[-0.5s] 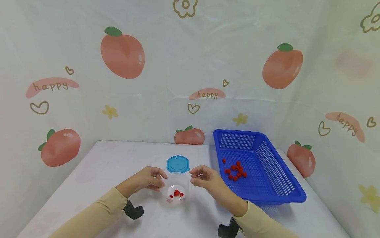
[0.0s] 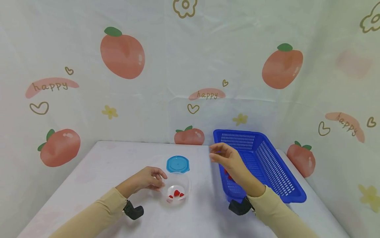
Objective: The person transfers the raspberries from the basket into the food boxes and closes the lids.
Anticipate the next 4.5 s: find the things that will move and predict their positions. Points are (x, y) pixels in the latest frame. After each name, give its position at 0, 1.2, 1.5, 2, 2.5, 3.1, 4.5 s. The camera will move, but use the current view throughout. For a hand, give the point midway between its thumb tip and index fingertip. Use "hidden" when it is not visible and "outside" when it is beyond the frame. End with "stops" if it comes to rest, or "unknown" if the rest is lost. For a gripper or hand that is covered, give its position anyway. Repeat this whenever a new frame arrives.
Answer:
red raspberry: (244, 175) (244, 175) (244, 175) (244, 175) (245, 175) (244, 174) (246, 154)
right hand: (208, 154) (242, 150) (242, 163) (244, 172) (245, 176) (245, 177) (244, 157)

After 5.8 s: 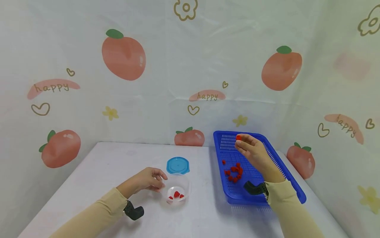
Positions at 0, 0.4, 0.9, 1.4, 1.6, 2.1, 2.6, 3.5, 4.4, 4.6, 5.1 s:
red raspberry: (239, 138) (226, 143) (205, 157) (191, 174) (188, 178) (187, 182) (186, 184) (179, 187) stops
right hand: (238, 140) (225, 145) (202, 159) (186, 176) (184, 180) (183, 186) (182, 188) (183, 187) (185, 186) (192, 177) (220, 150)

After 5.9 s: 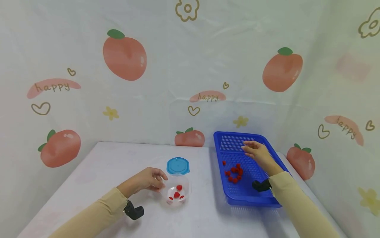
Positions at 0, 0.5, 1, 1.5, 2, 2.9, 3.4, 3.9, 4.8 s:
red raspberry: (241, 170) (241, 170) (241, 170) (241, 170) (241, 170) (240, 169) (240, 162) (243, 152) (231, 143)
right hand: (242, 146) (240, 157) (242, 167) (242, 172) (241, 173) (240, 171) (240, 163) (242, 154) (231, 145)

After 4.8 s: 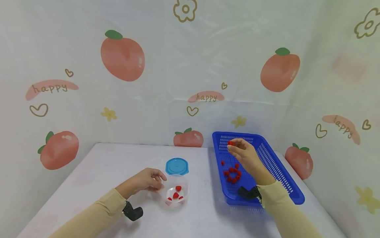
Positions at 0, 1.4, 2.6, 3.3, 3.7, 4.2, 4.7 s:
red raspberry: (230, 143) (189, 179) (185, 185) (182, 192) stops
right hand: (229, 145) (186, 181) (181, 188) (181, 188) (182, 188) (182, 188) (187, 185)

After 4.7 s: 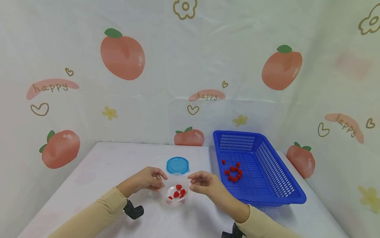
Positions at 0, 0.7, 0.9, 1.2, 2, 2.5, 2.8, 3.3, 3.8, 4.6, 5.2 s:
red raspberry: (240, 173) (240, 173) (240, 173) (240, 173) (240, 173) (240, 173) (240, 172) (240, 172) (240, 169) (240, 149) (236, 139)
right hand: (187, 184) (226, 144) (234, 141) (239, 144) (241, 163) (242, 171) (241, 174) (240, 176) (240, 171) (239, 151) (234, 141)

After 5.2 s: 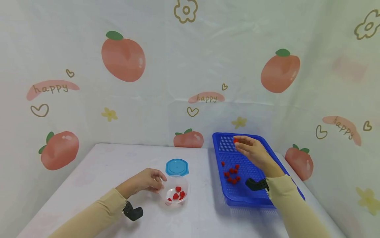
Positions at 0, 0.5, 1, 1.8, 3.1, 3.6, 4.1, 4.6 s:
red raspberry: (236, 141) (222, 143) (207, 156) (187, 184) (174, 204) stops
right hand: (233, 142) (221, 144) (205, 158) (184, 185) (182, 191) (182, 191) (182, 191) (194, 177)

